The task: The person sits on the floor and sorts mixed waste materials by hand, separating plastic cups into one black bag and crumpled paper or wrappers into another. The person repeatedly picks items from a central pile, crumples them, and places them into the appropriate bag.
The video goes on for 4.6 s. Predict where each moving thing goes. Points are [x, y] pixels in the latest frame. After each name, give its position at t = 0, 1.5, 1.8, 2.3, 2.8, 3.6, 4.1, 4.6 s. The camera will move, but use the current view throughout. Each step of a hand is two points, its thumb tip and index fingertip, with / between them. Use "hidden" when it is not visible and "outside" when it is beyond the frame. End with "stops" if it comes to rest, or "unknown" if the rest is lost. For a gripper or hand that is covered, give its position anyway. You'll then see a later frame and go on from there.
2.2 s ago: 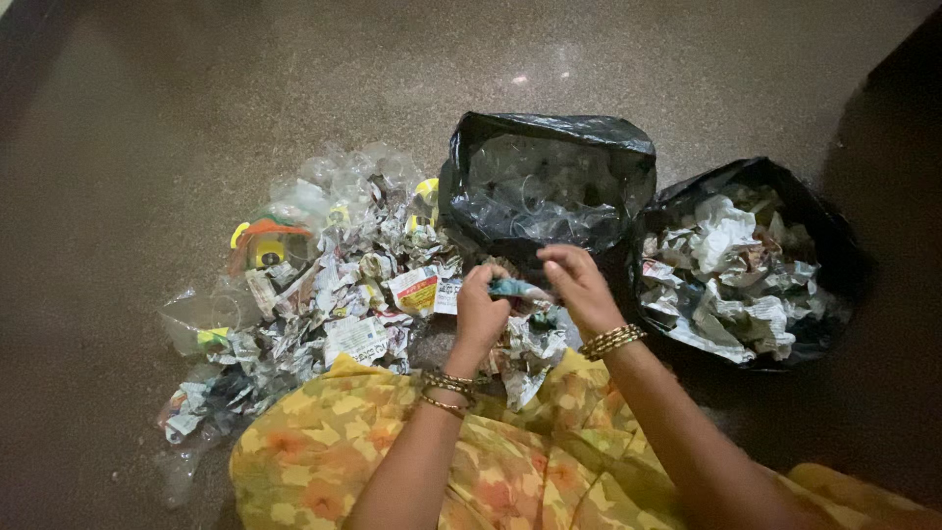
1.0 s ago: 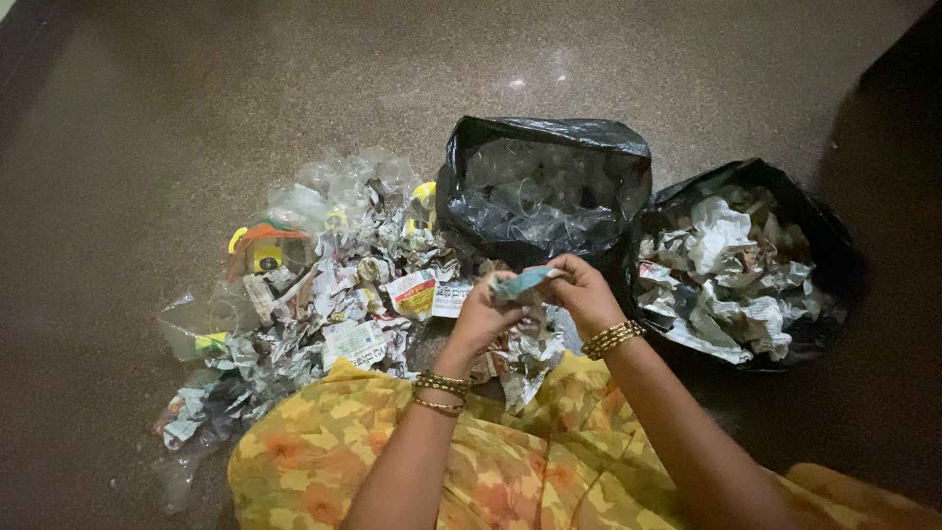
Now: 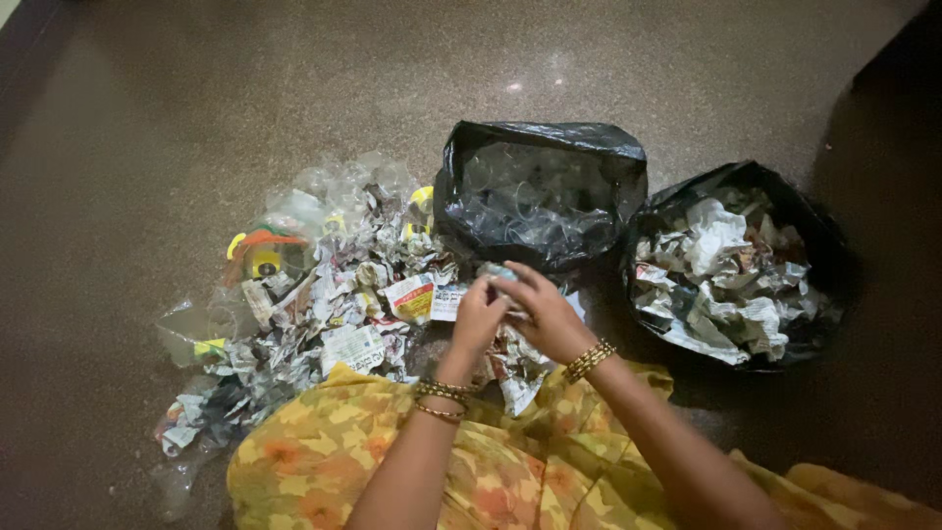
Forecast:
teal printed paper scrap: [500, 277] [512, 291] [527, 280] [501, 292] [518, 287] [502, 287] [503, 280] [507, 290]
left hand: [508, 296]/[509, 291] [514, 286]/[516, 279] [531, 290]/[519, 266] [499, 285]/[505, 272] [522, 288]/[524, 269] [503, 285]/[500, 265] [505, 284]/[482, 258] [509, 285]/[499, 265]
right hand: [505, 320]/[492, 283] [526, 302]/[511, 268] [534, 283]/[535, 267] [501, 327]/[502, 258] [529, 298]/[519, 276] [513, 308]/[511, 276] [520, 303]/[525, 278] [516, 315]/[508, 273]

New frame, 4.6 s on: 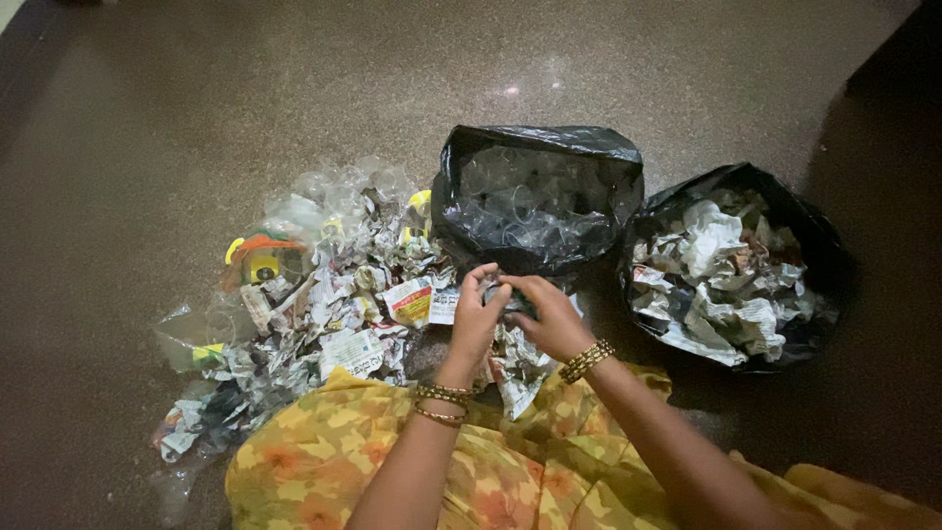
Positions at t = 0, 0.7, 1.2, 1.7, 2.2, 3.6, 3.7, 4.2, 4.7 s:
teal printed paper scrap: [503, 293] [502, 292] [509, 297] [512, 296] [499, 292] [768, 241] stops
left hand: [506, 288]/[495, 269] [499, 292]/[497, 273] [517, 301]/[508, 298] [514, 290]/[515, 282] [511, 293]/[503, 285] [495, 288]/[493, 283] stops
right hand: [513, 318]/[504, 277] [507, 320]/[506, 282] [517, 320]/[513, 282] [515, 308]/[521, 285] [508, 320]/[507, 282] [751, 246]/[775, 225] [727, 236]/[751, 214] [521, 359]/[523, 337] [543, 297]/[542, 313]

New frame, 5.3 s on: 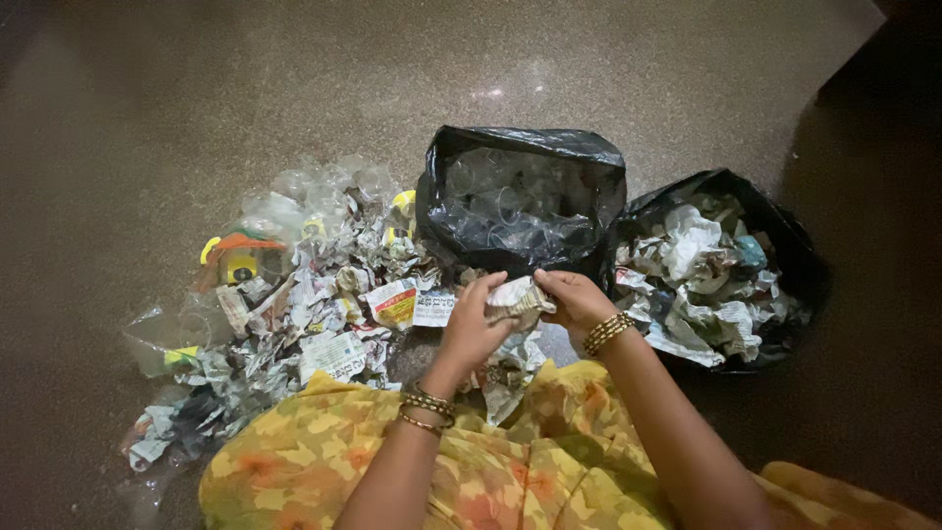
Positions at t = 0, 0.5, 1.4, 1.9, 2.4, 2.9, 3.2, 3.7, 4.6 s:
off-white newspaper scrap: [518, 296] [465, 266] [503, 281] [511, 286] [491, 283] [510, 295] [505, 298] [490, 293] [481, 290]
left hand: [519, 321]/[504, 273] [453, 276]/[457, 267] [489, 287]/[491, 273] [483, 303]/[475, 294] [489, 311]/[492, 280] [511, 304]/[508, 274] [498, 300]/[498, 287] [502, 297]/[491, 279] [498, 295]/[484, 266]
right hand: [541, 270]/[534, 287] [526, 290]/[518, 281] [529, 285]/[520, 278] [541, 280]/[528, 262] [507, 321]/[491, 278] [512, 296]/[514, 295] [513, 293]/[513, 285] [504, 306]/[496, 279] [494, 330]/[471, 287]

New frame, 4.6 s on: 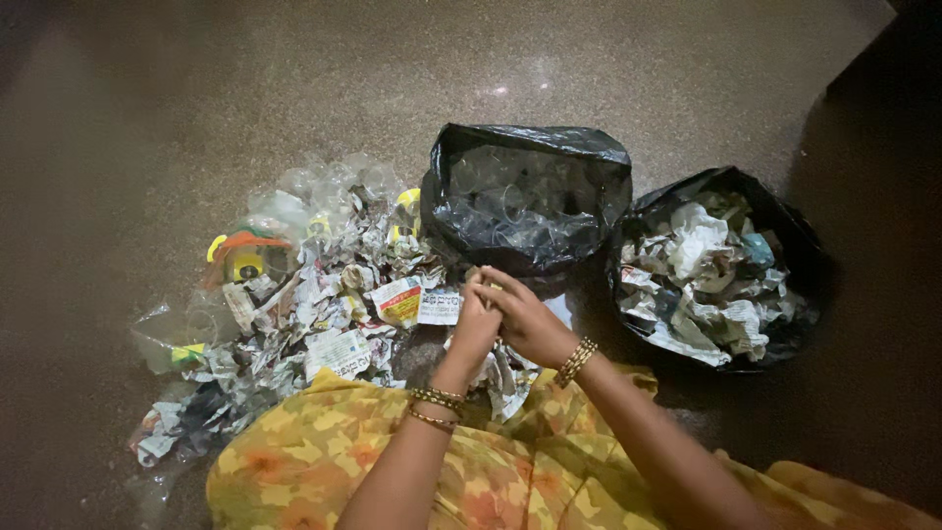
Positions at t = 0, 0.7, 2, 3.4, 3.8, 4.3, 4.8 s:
off-white newspaper scrap: [484, 290] [481, 287] [623, 231] hidden hidden hidden hidden
left hand: [502, 295]/[487, 266] [494, 299]/[497, 300] [497, 301]/[493, 290] [488, 370]/[502, 333] [488, 358]/[495, 347] [490, 303]/[496, 281] [515, 310]/[518, 281]
right hand: [497, 330]/[474, 287] [506, 331]/[490, 273] [639, 237]/[633, 236] [741, 234]/[753, 216] [685, 233]/[691, 211] [587, 269]/[581, 240] [528, 306]/[517, 267]

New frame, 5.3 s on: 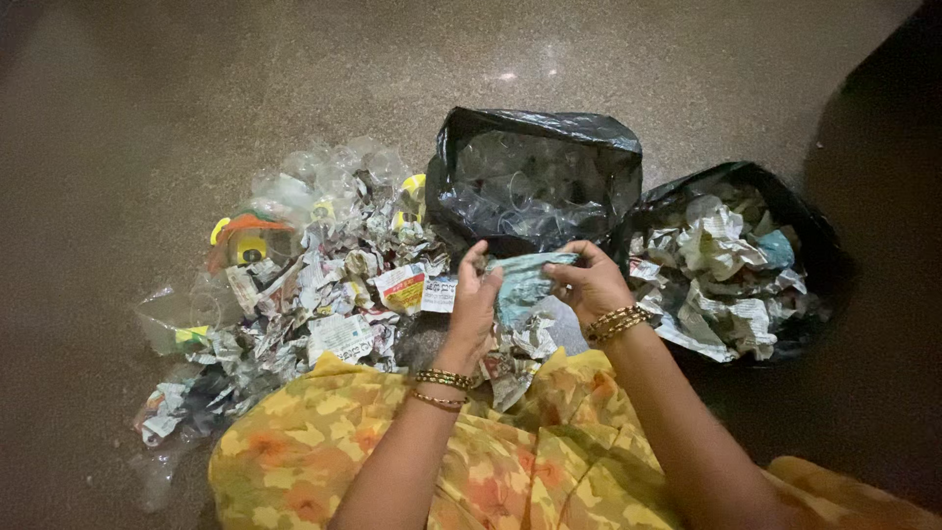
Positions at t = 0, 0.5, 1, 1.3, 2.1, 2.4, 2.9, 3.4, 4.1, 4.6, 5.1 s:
left hand: [500, 265]/[486, 240] [520, 289]/[528, 265] [522, 292]/[523, 262] [521, 292]/[521, 259] [519, 293]/[516, 254] [518, 293]/[513, 251] [516, 293]/[508, 245] [506, 286]/[491, 236] [522, 295]/[503, 239] [527, 303]/[515, 247] [524, 301]/[516, 243]
right hand: [551, 265]/[564, 254] [548, 274]/[557, 257] [548, 274]/[555, 256] [551, 272]/[558, 254] [553, 268]/[560, 252] [556, 266]/[562, 250] [563, 265]/[568, 246] [585, 250]/[590, 241] [524, 317]/[525, 236] stops

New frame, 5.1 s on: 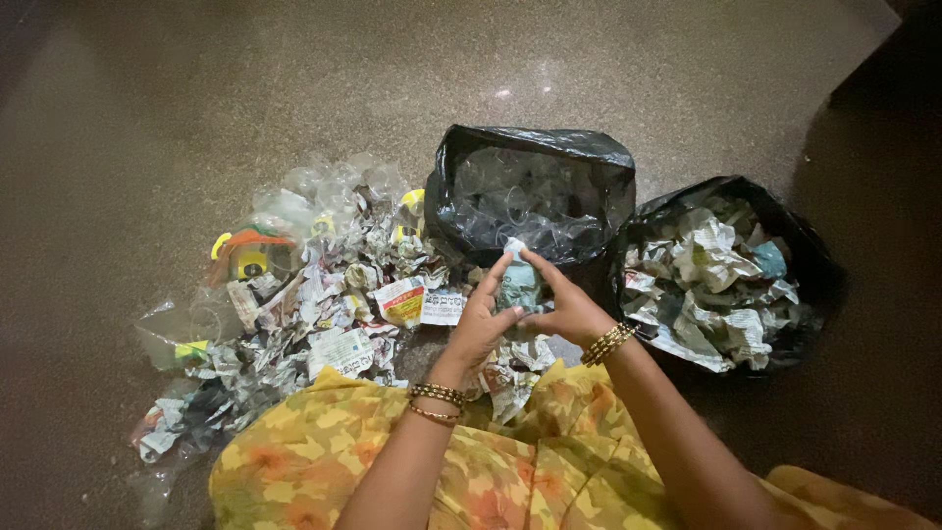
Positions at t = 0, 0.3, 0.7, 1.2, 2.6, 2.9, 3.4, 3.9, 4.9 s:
light blue printed paper scrap: [517, 281] [518, 288] [530, 297] [495, 292] [504, 291] [504, 301] [520, 296] [499, 297] [525, 297]
left hand: [521, 311]/[512, 253] [520, 307]/[507, 257] [541, 317]/[531, 269] [506, 298]/[504, 273] [510, 291]/[511, 274] [495, 290]/[502, 278] [500, 286]/[508, 275] [503, 288]/[506, 275] [524, 296]/[508, 273]
right hand: [520, 328]/[519, 251] [537, 310]/[522, 284] [545, 302]/[532, 292] [519, 334]/[497, 265] [511, 318]/[505, 267] [506, 333]/[499, 262] [527, 304]/[522, 282] [512, 319]/[503, 274] [521, 306]/[523, 286]

